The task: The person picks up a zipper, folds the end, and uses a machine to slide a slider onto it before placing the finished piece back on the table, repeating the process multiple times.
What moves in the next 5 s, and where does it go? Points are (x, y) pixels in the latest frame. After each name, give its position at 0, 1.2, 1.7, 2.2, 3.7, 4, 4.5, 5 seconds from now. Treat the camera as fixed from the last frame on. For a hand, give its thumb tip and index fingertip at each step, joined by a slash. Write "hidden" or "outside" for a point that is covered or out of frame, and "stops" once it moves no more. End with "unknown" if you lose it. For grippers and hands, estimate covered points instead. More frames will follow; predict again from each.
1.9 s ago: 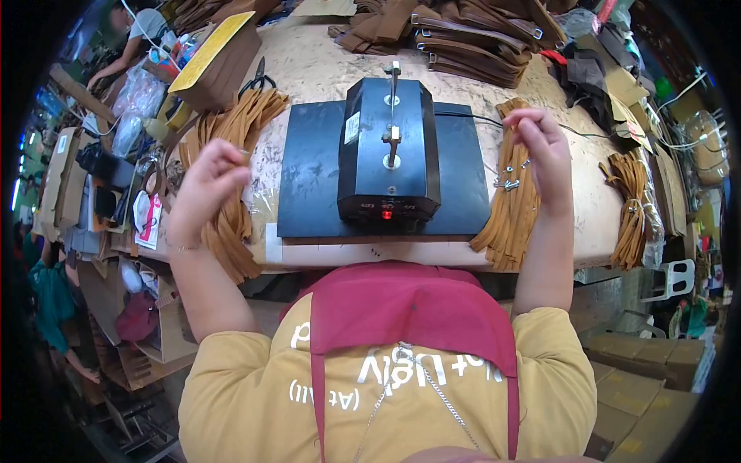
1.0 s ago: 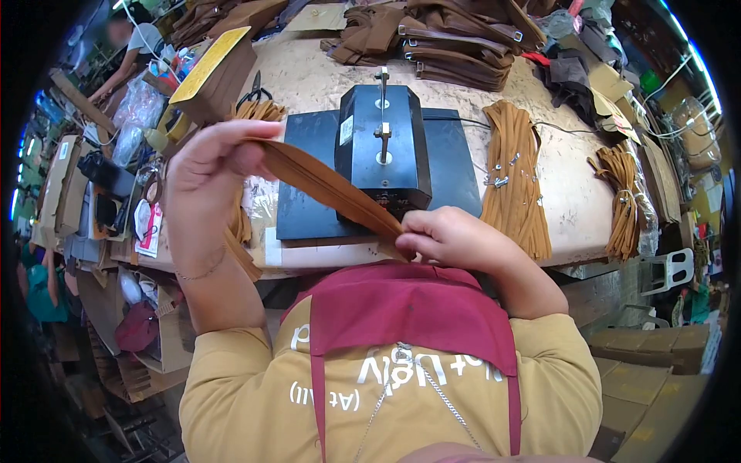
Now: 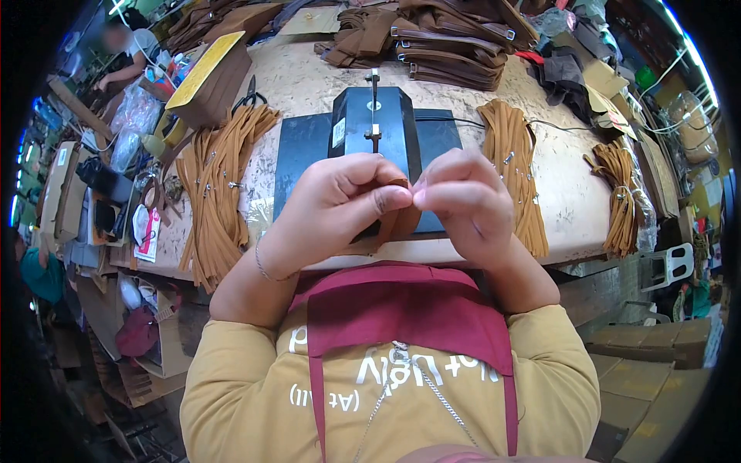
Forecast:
tan zipper with metal slider: (396, 223) (385, 217) (383, 221) (384, 211) (366, 182) (378, 185) (354, 178) (357, 176)
left hand: (404, 202)/(400, 203) (390, 182)/(390, 179) (386, 196)/(382, 181) (383, 187)/(387, 171) (367, 140)/(366, 124) (375, 153)/(379, 134) (347, 110)/(351, 98) (359, 109)/(363, 100)
right hand: (426, 195)/(421, 188) (416, 184)/(411, 168) (402, 195)/(406, 188) (403, 184)/(406, 185) (387, 144)/(391, 129) (393, 139)/(400, 137) (387, 212)/(406, 215) (386, 200)/(399, 209)

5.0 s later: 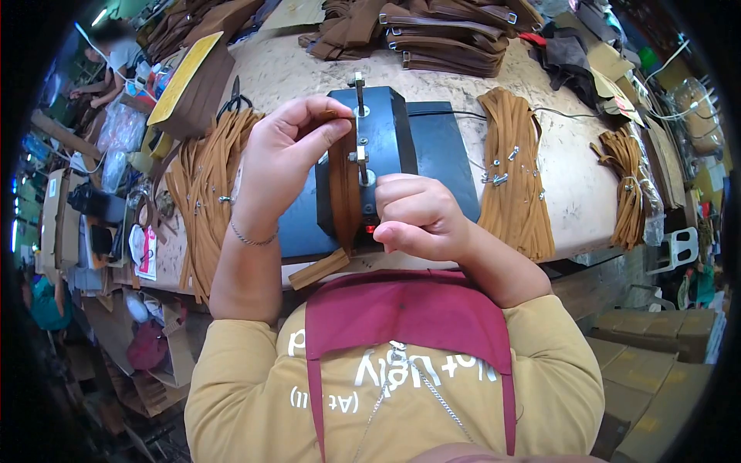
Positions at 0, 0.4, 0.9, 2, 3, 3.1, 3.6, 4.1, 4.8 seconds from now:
tan zipper with metal slider: (344, 203) (349, 215) (371, 235) (374, 249) (375, 251) (381, 249) (386, 207) (380, 202) (383, 208)
left hand: (341, 125)/(345, 113) (339, 154)/(342, 135) (351, 180)/(364, 172) (366, 222)/(366, 209) (370, 211)/(361, 205) (373, 214)/(364, 205) (324, 169)/(305, 173) (317, 163)/(301, 165) (370, 145)/(360, 138)
right hand: (376, 237)/(391, 241) (377, 170)/(381, 149) (373, 193)/(371, 177) (383, 206)/(393, 198) (388, 221)/(389, 190) (394, 217)/(388, 196) (383, 127)/(382, 117) (372, 122)/(366, 114) (390, 144)/(386, 132)

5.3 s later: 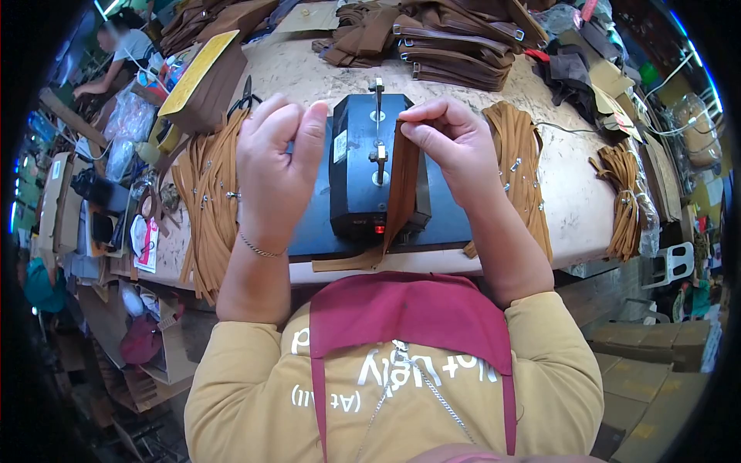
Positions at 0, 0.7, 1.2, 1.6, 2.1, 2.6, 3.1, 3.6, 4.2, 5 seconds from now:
tan zipper with metal slider: (401, 201) (393, 203) (395, 204) (394, 206) (394, 205) (435, 212) (548, 153) (534, 174) hidden hidden
tan zipper with metal slider: hidden hidden hidden hidden hidden hidden hidden (203, 198) (365, 289) (419, 296)
left hand: (322, 116)/(299, 137) (313, 125)/(306, 119) (391, 147)/(380, 139) (358, 141)/(336, 156) (370, 140)/(356, 137) (380, 168)/(350, 177) (211, 204)/(197, 205) (201, 190)/(193, 197) (352, 299)/(343, 280) (390, 264)/(387, 254)
right hand: (408, 129)/(405, 120) (392, 119)/(389, 112) (415, 139)/(413, 125) (395, 130)/(391, 123) (404, 126)/(398, 116) (432, 234)/(420, 208) (549, 128)/(547, 127) (536, 122)/(548, 118) (380, 312)/(375, 293) (420, 277)/(413, 258)

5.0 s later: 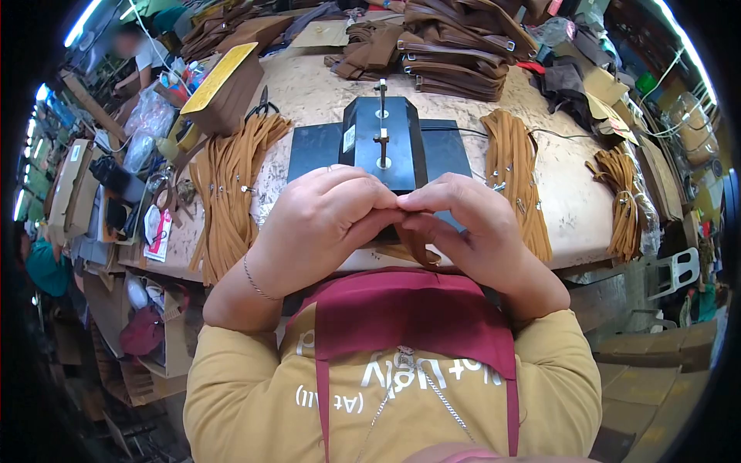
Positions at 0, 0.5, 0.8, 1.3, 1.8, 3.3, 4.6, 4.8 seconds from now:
tan zipper with metal slider: (415, 243) (413, 240) (417, 237) (403, 238) (404, 226) (389, 209) (370, 183) (369, 181)
left hand: (389, 217)/(386, 203) (391, 212)/(405, 190) (399, 203)/(402, 186) (406, 205)/(394, 197) (399, 190)/(401, 195) (395, 187)/(400, 167) (373, 117)/(374, 110) (370, 117)/(371, 108)
right hand: (415, 227)/(408, 203) (421, 196)/(420, 190) (421, 185)/(420, 176) (421, 206)/(421, 193) (419, 185)/(419, 172) (411, 177)/(413, 176) (407, 193)/(408, 209) (408, 192)/(410, 206)

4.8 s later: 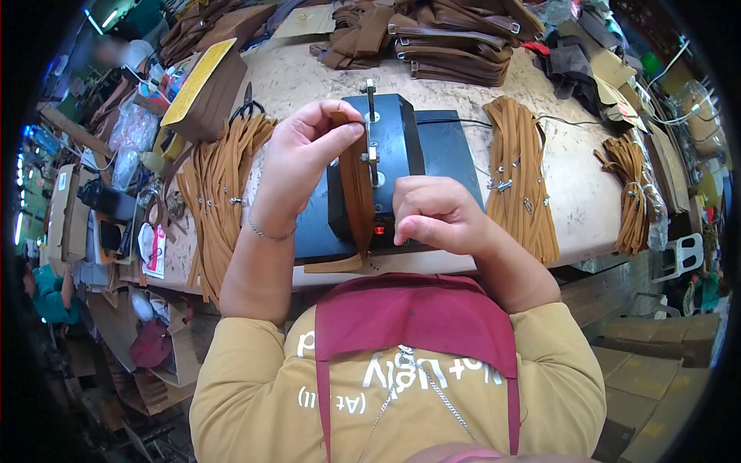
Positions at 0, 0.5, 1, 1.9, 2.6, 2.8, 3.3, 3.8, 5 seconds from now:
tan zipper with metal slider: (359, 206) (363, 217) (362, 208) (358, 208) (354, 222) (354, 228) (373, 246) (392, 260) (377, 247)
left hand: (355, 130)/(356, 118) (360, 171)/(358, 153) (352, 146)/(355, 134) (356, 132)/(359, 121) (349, 160)/(349, 142) (345, 169)/(345, 151) (356, 197)/(373, 185) (366, 222)/(378, 208) (365, 199)/(372, 193)
right hand: (402, 226)/(406, 237) (381, 174)/(379, 158) (398, 159)/(408, 173) (390, 209)/(414, 220) (371, 180)/(383, 166) (379, 181)/(396, 159) (379, 207)/(375, 191) (397, 208)/(399, 214) (389, 214)/(391, 178)

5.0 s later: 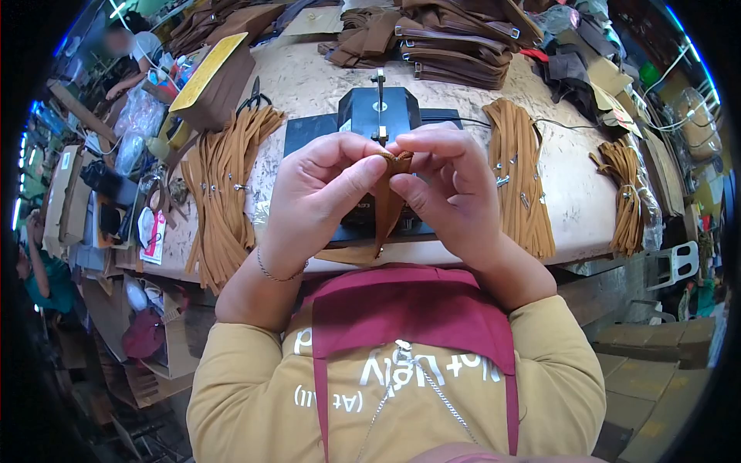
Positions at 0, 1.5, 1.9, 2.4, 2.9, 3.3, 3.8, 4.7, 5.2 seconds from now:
tan zipper with metal slider: (388, 211) (398, 182) (398, 181) (397, 181) (398, 182) (404, 179) (404, 207) (371, 203) (369, 197)
left hand: (379, 165)/(384, 161) (351, 144)/(335, 144) (371, 110)/(360, 105) (344, 95)/(328, 121) (357, 114)/(341, 126) (397, 142)/(386, 133) (394, 161)/(398, 158) (356, 127)/(354, 105) (370, 116)/(371, 106)
right hand: (399, 180)/(404, 146) (391, 110)/(388, 104) (399, 104)/(396, 96) (398, 110)/(395, 103) (398, 103)/(395, 96) (427, 124)/(428, 108) (424, 165)/(430, 127) (402, 164)/(401, 147) (402, 172)/(397, 162)

